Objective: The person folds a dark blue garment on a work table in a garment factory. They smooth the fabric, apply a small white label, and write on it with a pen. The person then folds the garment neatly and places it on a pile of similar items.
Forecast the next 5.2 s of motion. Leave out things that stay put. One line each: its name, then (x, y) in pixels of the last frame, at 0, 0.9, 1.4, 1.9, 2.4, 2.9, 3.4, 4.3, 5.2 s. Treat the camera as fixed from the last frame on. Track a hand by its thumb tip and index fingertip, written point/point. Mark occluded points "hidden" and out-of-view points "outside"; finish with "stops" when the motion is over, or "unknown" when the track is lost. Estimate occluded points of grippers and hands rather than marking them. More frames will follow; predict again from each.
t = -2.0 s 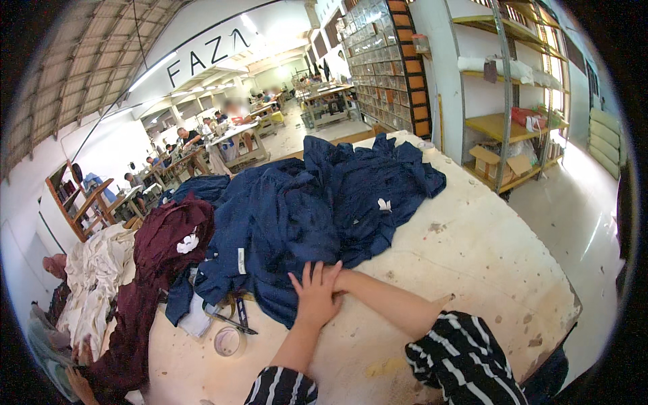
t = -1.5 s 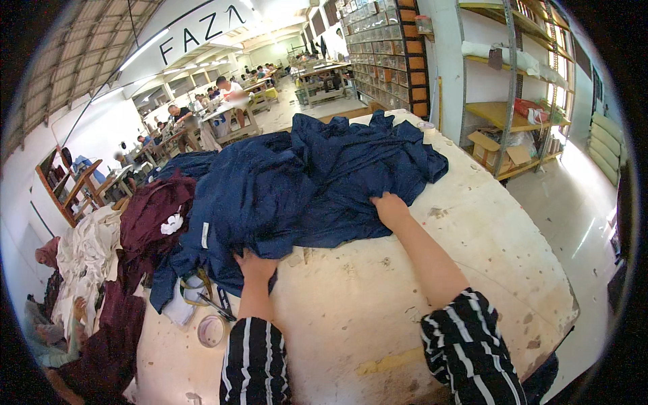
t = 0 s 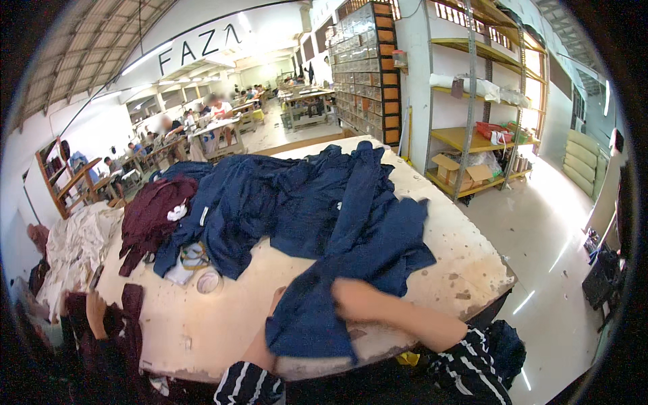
navy blue garment with white label and flower: (349, 268) (298, 299) (340, 323) (315, 359) (326, 332) (258, 392) (272, 337) (337, 337) (335, 351)
left hand: (294, 295)/(294, 287) (257, 282)/(238, 265) (340, 356)/(325, 340) (305, 329)/(304, 304) (263, 282)/(260, 277) (209, 351)/(213, 342) (165, 281)/(163, 265) (287, 322)/(281, 298) (250, 327)/(245, 328)
right hand: (337, 312)/(338, 304) (407, 274)/(409, 262) (398, 272)/(402, 264) (290, 381)/(281, 376) (345, 272)/(352, 244) (292, 402)/(270, 391) (352, 340)/(339, 310) (370, 305)/(369, 279) (410, 288)/(417, 280)

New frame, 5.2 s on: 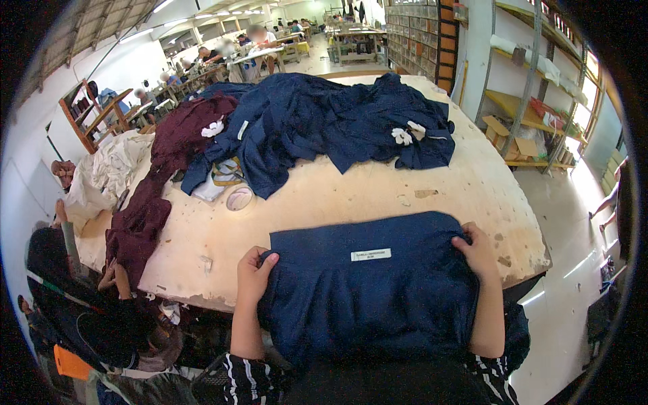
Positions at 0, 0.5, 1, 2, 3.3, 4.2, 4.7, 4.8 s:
navy blue garment with white label and flower: (367, 296) (367, 283) stops
left hand: (279, 256)/(273, 257) (270, 245)/(271, 245) (271, 245)/(272, 247) (262, 243)/(264, 242) (268, 244)/(271, 240) (263, 244)/(264, 240) unknown
right hand: (454, 242)/(461, 235) (450, 229)/(449, 219) (457, 225)/(455, 210) (462, 222)/(456, 211) (471, 218)/(467, 201) (468, 219)/(465, 204) (465, 223)/(460, 206) (464, 223)/(460, 205)

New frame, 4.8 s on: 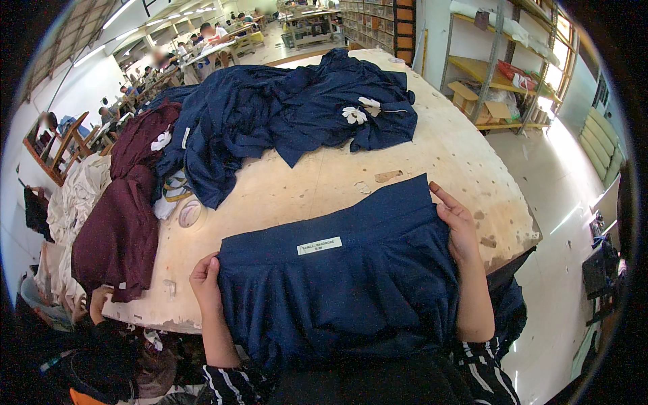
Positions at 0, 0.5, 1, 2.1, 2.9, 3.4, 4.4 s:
navy blue garment with white label and flower: (336, 289) (336, 287) (332, 287) (317, 282) (310, 281) (313, 277) (317, 284)
left hand: (214, 258)/(217, 253) (211, 258)/(214, 255) (210, 257)/(213, 253) (222, 258)/(227, 255) (214, 249)/(214, 253) (213, 257)/(203, 257) (226, 261)/(219, 246)
right hand: (436, 207)/(430, 185) (436, 204)/(432, 181) (435, 205)/(430, 182) (421, 207)/(407, 212) (411, 184)/(413, 179) (410, 192)/(411, 171) (430, 181)/(428, 169)

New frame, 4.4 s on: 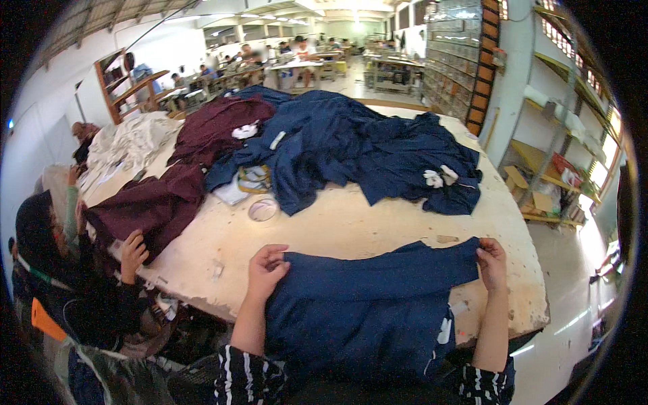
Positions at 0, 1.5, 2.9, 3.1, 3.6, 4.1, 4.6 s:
navy blue garment with white label and flower: (364, 312) (364, 308) (228, 298) (285, 248) (360, 306) (362, 316) (383, 342)
left hand: (287, 265)/(286, 249) (286, 267)/(281, 252) (115, 183)/(130, 177) (272, 181)/(271, 175) (322, 252)/(321, 242) (323, 285)/(314, 272) (374, 331)/(363, 315)
right hand: (478, 252)/(479, 241) (475, 252)/(476, 244) (318, 257)/(308, 243) (313, 242)/(314, 218) (420, 264)/(410, 261) (417, 288)/(421, 260) (417, 278)/(406, 270)

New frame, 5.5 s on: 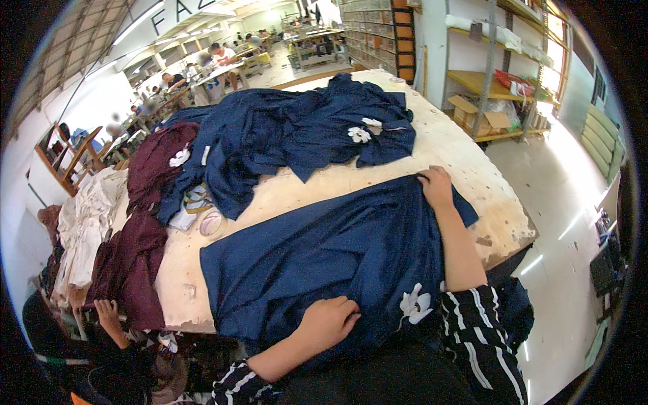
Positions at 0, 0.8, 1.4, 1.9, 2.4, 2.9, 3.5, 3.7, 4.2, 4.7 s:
navy blue garment with white label and flower: (339, 263) (332, 264) (381, 278) (396, 275) (359, 271) (352, 273) (337, 276) (343, 273) (347, 271) (341, 272)
left hand: (358, 315)/(350, 312) (236, 202)/(226, 200) (281, 298)/(270, 284) (304, 315)/(302, 307) (224, 256)/(216, 241) (302, 295)/(292, 289) (204, 263)/(203, 259) (218, 241)/(215, 240) (234, 256)/(214, 243) (218, 239)/(215, 237)
right hand: (420, 178)/(420, 172) (419, 180)/(420, 175) (442, 182)/(443, 178) (449, 174)/(450, 169) (446, 177)/(447, 173) (447, 177)/(448, 173) (451, 178)/(452, 172) stops

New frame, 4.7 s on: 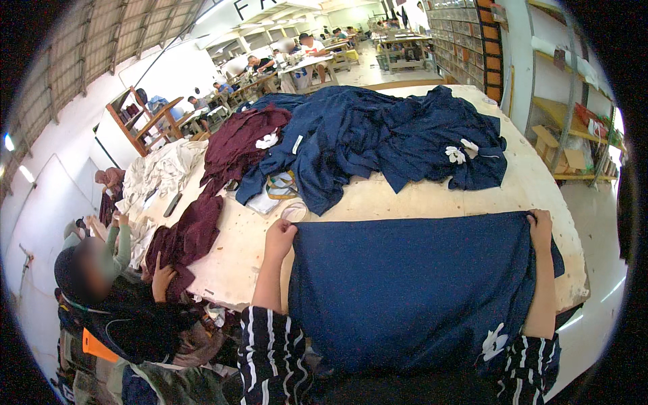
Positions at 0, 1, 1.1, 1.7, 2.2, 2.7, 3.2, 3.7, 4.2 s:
navy blue garment with white label and flower: (410, 289) (431, 300) (430, 300) (413, 304) (414, 306) (420, 312) (411, 288) (440, 279) (439, 292)
left hand: (297, 230)/(294, 228) (302, 249)/(303, 246) (293, 250)/(296, 248) (297, 254)/(297, 249) (296, 256)/(294, 251) (281, 274)/(281, 277) (337, 226)/(330, 217) (388, 274)/(387, 266) (360, 327)/(363, 311)
right hand: (530, 218)/(532, 213) (558, 231)/(557, 227) (564, 231)/(562, 227) (539, 232)/(540, 218) (544, 245)/(539, 232) (555, 251)/(553, 252) (450, 193)/(445, 163) (442, 166)/(442, 167) (512, 176)/(510, 177)

